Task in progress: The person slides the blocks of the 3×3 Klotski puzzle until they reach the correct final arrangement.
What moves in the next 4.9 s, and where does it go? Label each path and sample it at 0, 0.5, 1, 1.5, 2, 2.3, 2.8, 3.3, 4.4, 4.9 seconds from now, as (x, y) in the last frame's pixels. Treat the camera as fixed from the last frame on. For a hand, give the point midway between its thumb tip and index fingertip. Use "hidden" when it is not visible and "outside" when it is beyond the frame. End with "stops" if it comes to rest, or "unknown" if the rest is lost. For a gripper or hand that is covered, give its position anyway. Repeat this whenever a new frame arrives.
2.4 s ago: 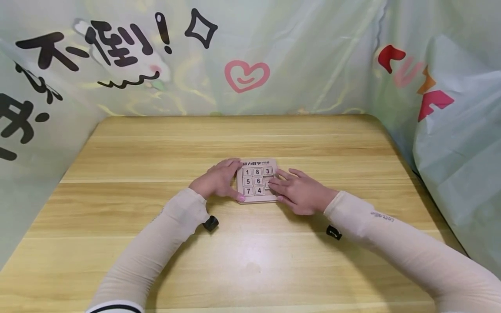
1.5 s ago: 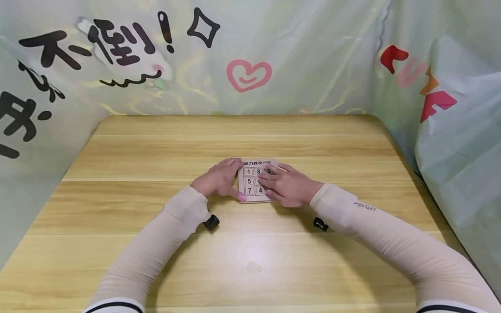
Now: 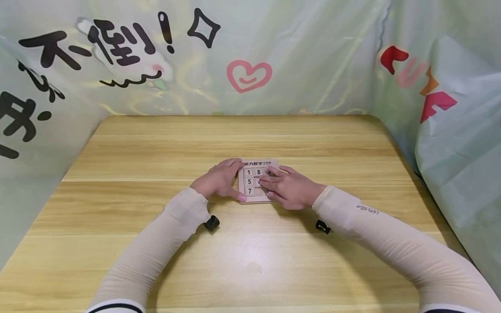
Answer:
number 7 tile: (250, 191) (250, 191) (251, 191) (260, 191) stops
right hand: (268, 189) (268, 189) (261, 197) (270, 195) (258, 191) (259, 198) (267, 190) (258, 190) (268, 183) (274, 186)

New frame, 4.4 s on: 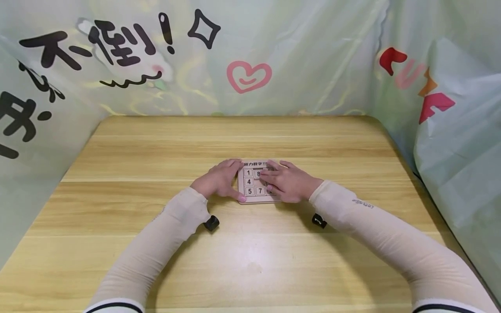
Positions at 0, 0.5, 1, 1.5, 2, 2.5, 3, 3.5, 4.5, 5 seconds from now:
number 7 tile: (260, 190) (260, 190) (260, 190) (260, 190) (260, 190) (260, 190) (260, 190) (268, 190) stops
number 8 tile: (259, 174) (259, 182) (259, 182) (259, 182) (259, 182) (259, 182) (259, 182) (259, 182) (260, 189) (260, 191)
right hand: (267, 183) (273, 187) (267, 181) (275, 188) (273, 181) (277, 194) (271, 192) (276, 197) (269, 196) (274, 188)

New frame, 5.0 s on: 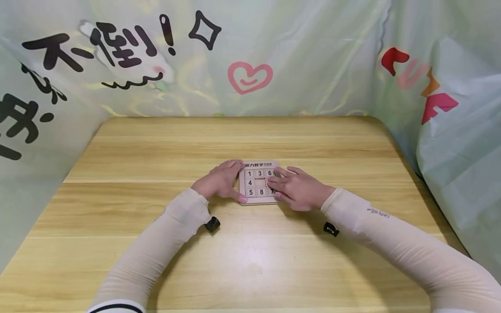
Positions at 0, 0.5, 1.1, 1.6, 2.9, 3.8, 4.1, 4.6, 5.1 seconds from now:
number 2 tile: (270, 182) (261, 182) (261, 183) (261, 183) (261, 183) (260, 175) stops
number 3 tile: (260, 173) (260, 173) (260, 173) (260, 173) (270, 173) hidden hidden (269, 173) (269, 173)
right hand: (275, 189) (269, 187) (278, 183) (277, 189) (276, 185) (266, 183) (266, 189) (275, 190) (272, 189)

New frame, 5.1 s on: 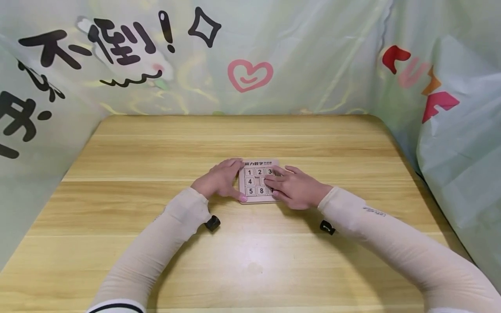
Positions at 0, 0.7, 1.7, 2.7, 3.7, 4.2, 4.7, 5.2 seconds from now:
number 4 tile: (250, 182) (250, 182) (250, 182) (249, 183) (250, 193) stops
number 5 tile: (250, 191) (250, 191) (251, 191) hidden hidden (261, 190) (261, 181) (260, 181)
number 8 tile: (261, 190) (261, 190) (261, 181) hidden (251, 182) stops
right hand: (272, 188) (271, 199) (258, 200) (259, 193) (258, 191) (264, 199) (264, 188) (279, 197)

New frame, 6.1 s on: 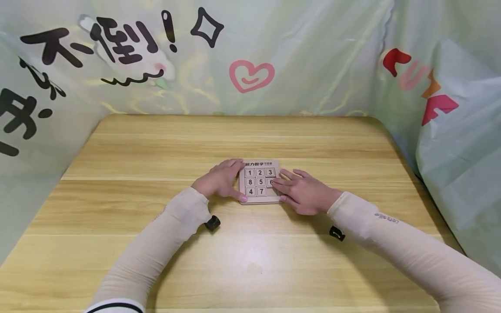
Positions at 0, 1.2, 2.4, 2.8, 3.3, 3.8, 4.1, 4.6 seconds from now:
number 5 tile: (261, 182) (271, 181) (271, 181) hidden hidden hidden hidden hidden
right hand: (281, 192) (279, 190) (271, 199) (259, 192) (257, 197) (264, 194) (259, 190) (262, 200)

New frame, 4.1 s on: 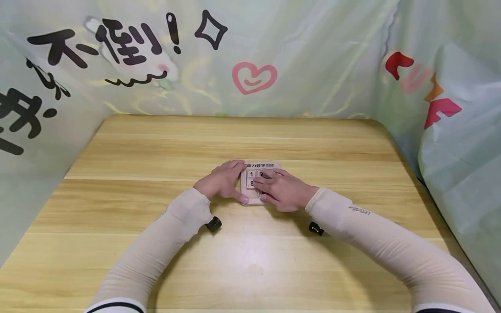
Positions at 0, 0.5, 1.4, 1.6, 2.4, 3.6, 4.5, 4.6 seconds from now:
number 5 tile: hidden hidden hidden hidden (273, 183) (262, 183) stops
number 7 tile: (263, 185) (263, 185) (263, 183) (263, 183) (252, 183) stops
right hand: (261, 192) (264, 202) unknown

